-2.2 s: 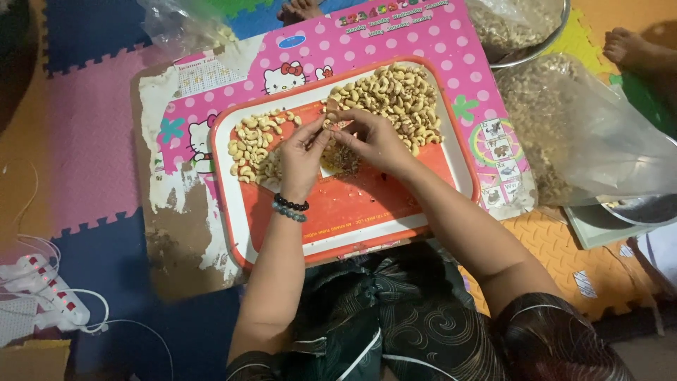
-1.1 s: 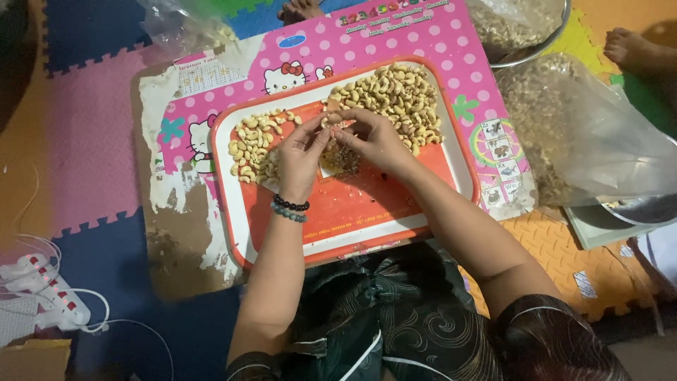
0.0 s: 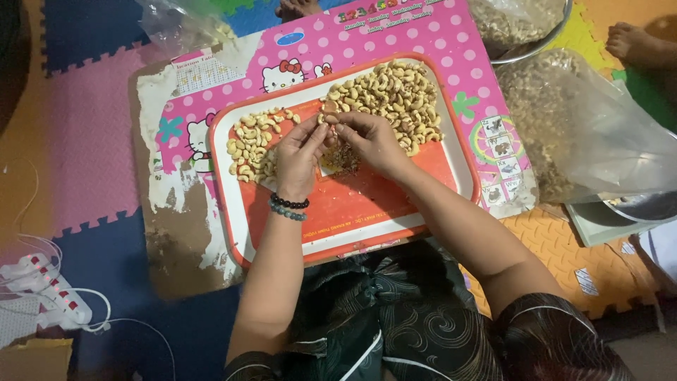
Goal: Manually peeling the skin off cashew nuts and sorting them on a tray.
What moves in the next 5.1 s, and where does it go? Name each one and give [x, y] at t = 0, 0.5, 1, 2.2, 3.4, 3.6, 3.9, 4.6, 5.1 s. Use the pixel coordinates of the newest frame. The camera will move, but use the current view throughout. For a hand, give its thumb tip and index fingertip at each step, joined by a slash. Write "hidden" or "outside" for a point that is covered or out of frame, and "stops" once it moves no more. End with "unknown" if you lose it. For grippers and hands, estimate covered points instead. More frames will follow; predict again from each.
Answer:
right hand: [337, 127]/[329, 118] [340, 122]/[334, 111] [334, 133]/[329, 119] [335, 127]/[336, 108] [329, 128]/[327, 92] [329, 122]/[334, 85] [333, 126]/[327, 109] [339, 129]/[328, 118] [338, 129]/[328, 118]

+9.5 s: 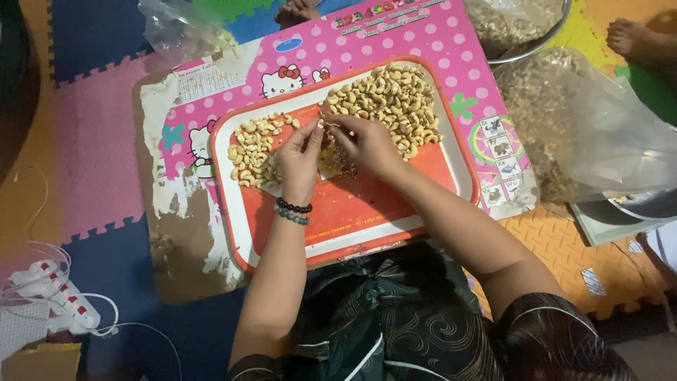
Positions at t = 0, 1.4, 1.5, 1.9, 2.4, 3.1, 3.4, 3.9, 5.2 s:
cashew nut with skin patches: [320, 124] [321, 126] [320, 125] [324, 126] [325, 125] [297, 124] hidden hidden hidden
small peeling knife: [333, 126] [333, 129] [333, 129] [341, 120] [338, 130] [377, 108] [368, 113] [352, 122] [337, 127]
left hand: [320, 128]/[318, 120] [321, 129]/[319, 120] [320, 128]/[319, 120] [324, 131]/[320, 121] [326, 132]/[320, 120] [297, 129]/[290, 114] [320, 134]/[319, 123] [335, 138]/[334, 123] [325, 130]/[318, 129]
right hand: [333, 131]/[327, 120] [327, 130]/[323, 117] [330, 132]/[324, 119] [338, 122]/[332, 113] [333, 134]/[328, 124] [367, 111]/[368, 72] [357, 116]/[346, 88] [336, 132]/[336, 90] [333, 131]/[327, 120]

